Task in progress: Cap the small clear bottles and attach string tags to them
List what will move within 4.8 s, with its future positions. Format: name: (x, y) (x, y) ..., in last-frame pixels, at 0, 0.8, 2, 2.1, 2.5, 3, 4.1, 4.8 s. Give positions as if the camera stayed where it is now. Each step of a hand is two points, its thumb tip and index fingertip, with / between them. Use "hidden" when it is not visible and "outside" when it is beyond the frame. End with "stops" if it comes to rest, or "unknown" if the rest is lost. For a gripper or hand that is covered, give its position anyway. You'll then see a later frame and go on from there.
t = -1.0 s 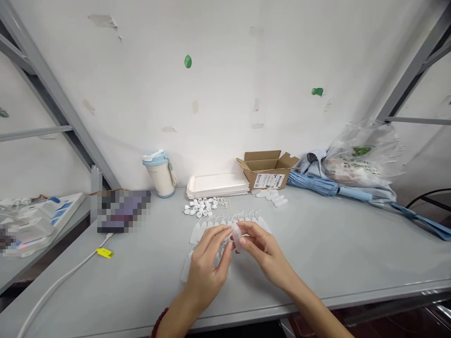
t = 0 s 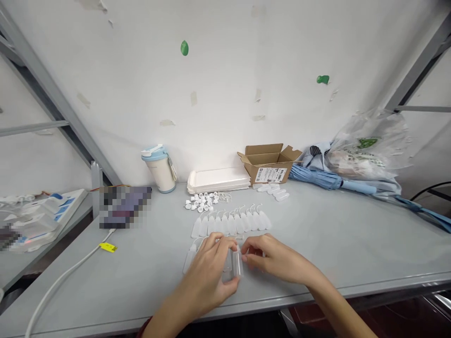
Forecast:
small clear bottle: (283, 196) (283, 196) (280, 199) (280, 198) (275, 201) (249, 214) (242, 226) (241, 227)
white cap with string: hidden hidden hidden hidden (217, 181) (231, 204) (238, 221) (237, 223)
left hand: (231, 275)/(238, 256) (231, 269)/(238, 249) (221, 199)/(227, 203) (225, 196)/(228, 200) (216, 180)/(218, 181) (231, 205)/(227, 201) (240, 220)/(242, 220) (241, 219)/(236, 227)
right hand: (246, 256)/(244, 263) (243, 254)/(239, 256) (289, 203)/(276, 196) (288, 203)/(276, 196) (277, 203)/(272, 198) (250, 216)/(249, 208) (245, 227)/(246, 228) (243, 229)/(237, 220)

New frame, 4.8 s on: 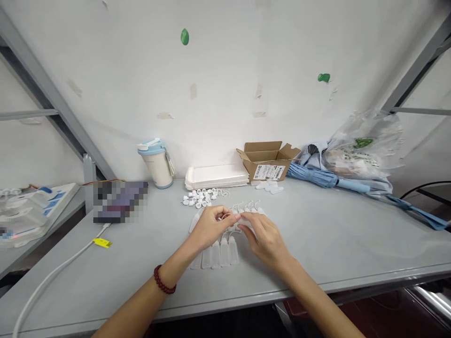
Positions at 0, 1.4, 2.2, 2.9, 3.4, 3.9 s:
small clear bottle: (240, 223) (244, 255) (241, 251) stops
white cap with string: (235, 219) (242, 239) (240, 238) stops
left hand: (241, 214)/(236, 222) (242, 265)/(247, 248) (239, 258)/(243, 243) (209, 210)/(211, 210) (216, 193)/(223, 192) unknown
right hand: (242, 225)/(237, 216) (255, 261)/(249, 258) (250, 260)/(244, 250) (273, 202)/(275, 207) (278, 193)/(273, 182) (276, 194)/(272, 188)

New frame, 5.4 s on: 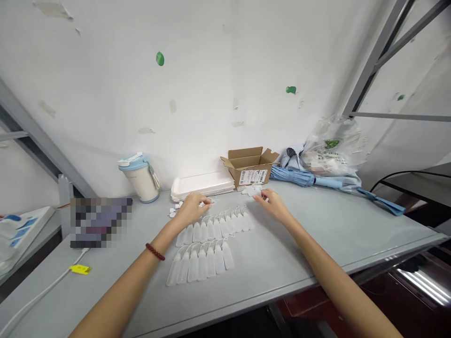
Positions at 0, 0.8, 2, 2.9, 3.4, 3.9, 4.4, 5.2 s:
small clear bottle: (257, 195) (229, 229) (232, 229) (237, 262) (236, 257) stops
white cap with string: (211, 203) (225, 222) (230, 220) (236, 248) (234, 245) stops
left hand: (210, 205)/(212, 207) (222, 218)/(227, 221) (224, 228)/(234, 222) (237, 271)/(241, 252) (235, 266)/(238, 253) (234, 264)/(236, 251) (236, 262)/(230, 246) (222, 208)/(217, 212)
right hand: (254, 197)/(261, 205) (231, 235)/(226, 227) (232, 229)/(234, 222) (236, 253)/(239, 253) (240, 251)/(239, 253) (240, 250)/(238, 251) (244, 239)/(243, 242) (257, 201)/(247, 191)

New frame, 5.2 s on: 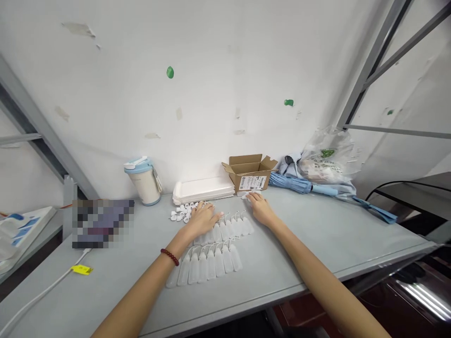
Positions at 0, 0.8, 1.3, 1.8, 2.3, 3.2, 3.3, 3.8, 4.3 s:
small clear bottle: (249, 198) (253, 197) (244, 214) (239, 215) (242, 211) (235, 224) (234, 225) (237, 223) (245, 235)
white cap with string: hidden (206, 195) (228, 200) (236, 208) (239, 208) (230, 218) (231, 218) (234, 214) (243, 225)
left hand: (222, 211)/(217, 215) (205, 199)/(209, 194) (225, 217)/(232, 201) (230, 226)/(242, 207) (232, 234)/(244, 214) (232, 220)/(235, 225) (231, 219)/(236, 226) (232, 228)/(233, 208) (246, 248)/(248, 229)
right hand: (256, 205)/(247, 196) (255, 197)/(251, 197) (241, 216)/(238, 212) (241, 220)/(234, 209) (244, 216)/(241, 206) (232, 228)/(234, 219) (232, 228)/(232, 218) (234, 224)/(240, 219) (242, 231)/(246, 232)

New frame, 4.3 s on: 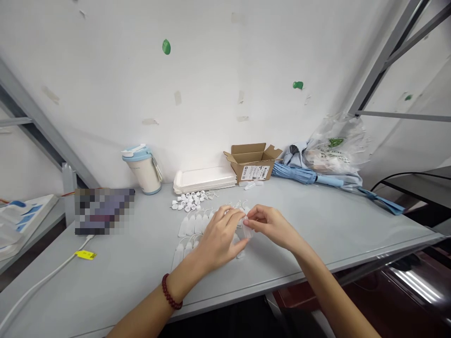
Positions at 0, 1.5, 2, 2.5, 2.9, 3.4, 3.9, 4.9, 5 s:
small clear bottle: (247, 225) (245, 245) (247, 247) (248, 249) (246, 246) stops
small clear bottle: hidden hidden hidden hidden (247, 187) (248, 186) (252, 187) (237, 208) (238, 208)
white cap with string: (245, 215) hidden hidden hidden (242, 234) stops
white cap with string: hidden hidden hidden hidden hidden (211, 192) (211, 188) (234, 202) (235, 202)
left hand: (248, 238)/(250, 219) (251, 255)/(247, 240) (251, 256)/(245, 242) (252, 258)/(245, 242) (236, 217)/(231, 213) (208, 197)/(211, 197) (210, 190)/(213, 190) (231, 205)/(237, 205) (232, 207)/(239, 205)
right hand: (243, 221)/(248, 222) (254, 235)/(247, 242) (255, 238)/(251, 248) (258, 238)/(257, 250) (257, 217)/(261, 230) (252, 189)/(244, 184) (255, 190)/(250, 186) (239, 211)/(237, 204) (240, 211)/(237, 202)

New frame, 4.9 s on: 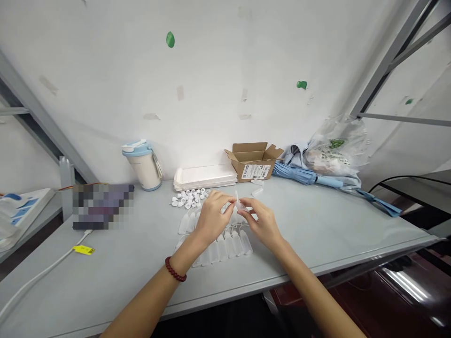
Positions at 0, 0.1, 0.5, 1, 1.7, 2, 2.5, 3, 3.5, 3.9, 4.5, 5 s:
small clear bottle: (239, 206) (240, 206) (241, 205) (243, 211) (243, 210) (248, 211) (251, 226) (255, 242) stops
small clear bottle: (257, 192) (257, 192) (257, 192) (257, 192) (257, 192) (257, 192) (257, 192) (257, 192) (257, 192) (257, 192) (257, 192) (271, 207)
white cap with string: (235, 200) (236, 200) (236, 201) (239, 206) (241, 206) (247, 206) hidden hidden hidden (249, 230) stops
left hand: (233, 203)/(239, 203) (233, 205)/(240, 203) (240, 204)/(241, 204) (242, 206)/(244, 207) (238, 211)/(241, 209) (244, 220)/(251, 208) (255, 237)/(254, 220) (258, 252)/(256, 238) (256, 251)/(255, 238) (239, 216)/(235, 209) (200, 201)/(210, 201) (201, 202)/(209, 205)
right hand: (241, 209)/(238, 202) (241, 209)/(238, 200) (240, 209)/(238, 201) (240, 213)/(242, 209) (240, 214)/(246, 211) (243, 213)/(250, 210) (251, 224)/(254, 221) (263, 245)/(261, 241) (263, 243)/(259, 241) (265, 218)/(264, 218) (278, 210)/(265, 204) (279, 210)/(270, 209)

